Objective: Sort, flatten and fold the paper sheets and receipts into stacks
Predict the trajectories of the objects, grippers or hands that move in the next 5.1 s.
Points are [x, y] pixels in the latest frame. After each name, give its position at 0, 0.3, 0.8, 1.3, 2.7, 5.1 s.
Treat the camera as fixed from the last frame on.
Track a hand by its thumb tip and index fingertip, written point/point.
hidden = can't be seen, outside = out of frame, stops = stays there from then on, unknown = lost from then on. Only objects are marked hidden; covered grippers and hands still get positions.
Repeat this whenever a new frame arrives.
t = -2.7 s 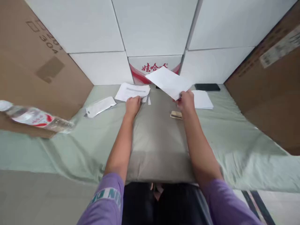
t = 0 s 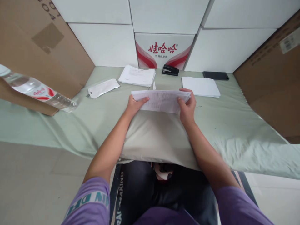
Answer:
white paper set with printed table and black square: [160, 101] [160, 104] [164, 121] [158, 121] [166, 116] [172, 122]
cream stapler: [187, 101] [187, 101] [187, 101] [187, 101] [187, 101] [193, 100]
left hand: [149, 98]/[146, 96] [149, 97]/[146, 95] [156, 107]/[155, 103] [157, 113]/[160, 107] [151, 107]/[152, 105] [181, 89]/[184, 83]
right hand: [179, 97]/[179, 91] [182, 95]/[183, 86] [164, 106]/[163, 109] [170, 105]/[170, 107] [187, 75]/[185, 80] [173, 90]/[171, 90]

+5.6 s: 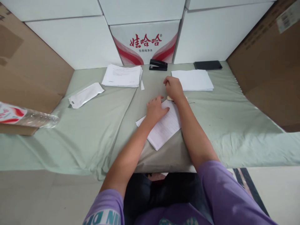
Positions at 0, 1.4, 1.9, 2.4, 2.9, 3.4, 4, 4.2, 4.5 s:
white paper set with printed table and black square: [163, 126] [156, 100] [156, 91] [165, 76] [169, 66] [194, 77] stops
cream stapler: [172, 99] [179, 102] stops
left hand: [168, 108]/[163, 98] [146, 94]/[149, 94] [143, 89]/[144, 91] [145, 85]/[144, 90] [146, 85]/[145, 86] [149, 89]/[152, 93] stops
right hand: [169, 82]/[163, 84] [165, 86]/[166, 86] [169, 78]/[170, 78] [184, 65]/[187, 69] [183, 60]/[185, 65] [194, 89]/[191, 84] [189, 88]/[190, 85] [191, 88]/[191, 86] [187, 87]/[189, 85]

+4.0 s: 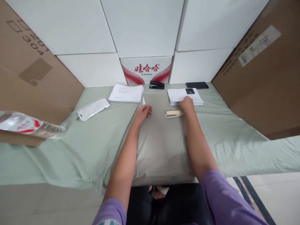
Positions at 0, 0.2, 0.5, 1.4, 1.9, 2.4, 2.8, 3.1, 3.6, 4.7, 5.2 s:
white paper set with printed text: hidden hidden hidden [126, 92] [127, 93] [152, 99] [167, 91] [167, 97] [167, 97] [136, 106] [137, 100]
left hand: [150, 105]/[152, 109] [150, 106]/[152, 109] [150, 106]/[152, 109] [141, 104]/[138, 95] [137, 100]/[136, 101] [148, 107]/[148, 107] [140, 104]/[136, 95] [138, 103]/[138, 101] [135, 102]/[135, 102] [121, 105]/[119, 104] [125, 109]/[123, 103]
right hand: [183, 103]/[184, 101] [185, 103]/[184, 101] [181, 103]/[183, 101] [166, 97]/[165, 93] [162, 96]/[159, 95] [155, 98]/[154, 97] [168, 90]/[167, 87] [173, 97]/[171, 92] [179, 98]/[176, 91] [149, 108]/[147, 100] [152, 101]/[150, 95]

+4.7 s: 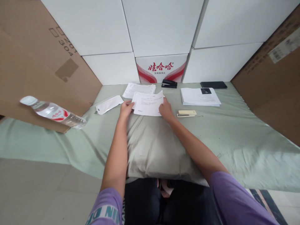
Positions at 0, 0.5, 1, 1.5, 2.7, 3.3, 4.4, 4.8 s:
white paper set with printed text: [148, 104] [149, 97] [161, 112] [160, 111] [164, 130] [164, 132] [168, 134] [171, 138]
left hand: [134, 103]/[132, 101] [137, 106]/[136, 101] [148, 108]/[148, 105] [149, 107]/[149, 105] [153, 113]/[154, 114] [156, 125]/[156, 124] [156, 128]/[156, 127] [160, 136]/[159, 135]
right hand: [160, 106]/[159, 99] [164, 100]/[163, 94] [174, 112]/[174, 106] [173, 112]/[170, 112] [171, 117]/[171, 115] [181, 123]/[180, 126] [180, 105]/[177, 106] [181, 107]/[177, 105]

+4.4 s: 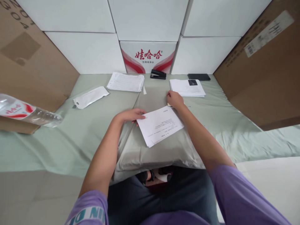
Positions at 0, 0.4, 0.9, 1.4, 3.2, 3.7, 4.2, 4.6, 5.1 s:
white paper set with printed text: [160, 126] [163, 128] [164, 128] [164, 127] [167, 128] stops
cream stapler: [172, 104] [182, 104] [182, 105] [182, 103] [182, 102] [182, 104] [182, 103] [175, 104] [174, 104]
left hand: [148, 120]/[147, 119] [152, 128]/[151, 127] [153, 129]/[152, 128] [153, 128]/[152, 127] [175, 90]/[176, 88] [175, 93]/[177, 96] [170, 93]/[174, 86] [169, 112]/[165, 104] [167, 109]/[165, 111]
right hand: [170, 97]/[167, 98] [171, 98]/[167, 97] [169, 97]/[165, 97] [168, 99]/[164, 100] [161, 93]/[159, 97] unknown

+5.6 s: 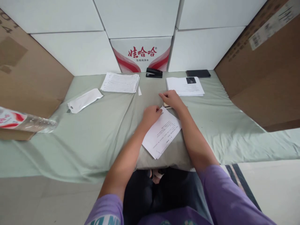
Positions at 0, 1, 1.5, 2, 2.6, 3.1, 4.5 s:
white paper set with printed text: [161, 133] [156, 131] [153, 126] [151, 123] [144, 112] [143, 109] [186, 84]
left hand: [161, 110]/[160, 114] [154, 105]/[153, 106] [148, 102]/[147, 101] [142, 100]/[142, 98] [125, 98]/[124, 96] [123, 96]/[121, 94] [137, 95]/[137, 95]
right hand: [160, 94]/[167, 101] [162, 92]/[165, 99] [155, 97]/[157, 103] [153, 100]/[151, 102] [151, 105]/[152, 106] [152, 104]/[152, 105] [184, 91]/[183, 89]

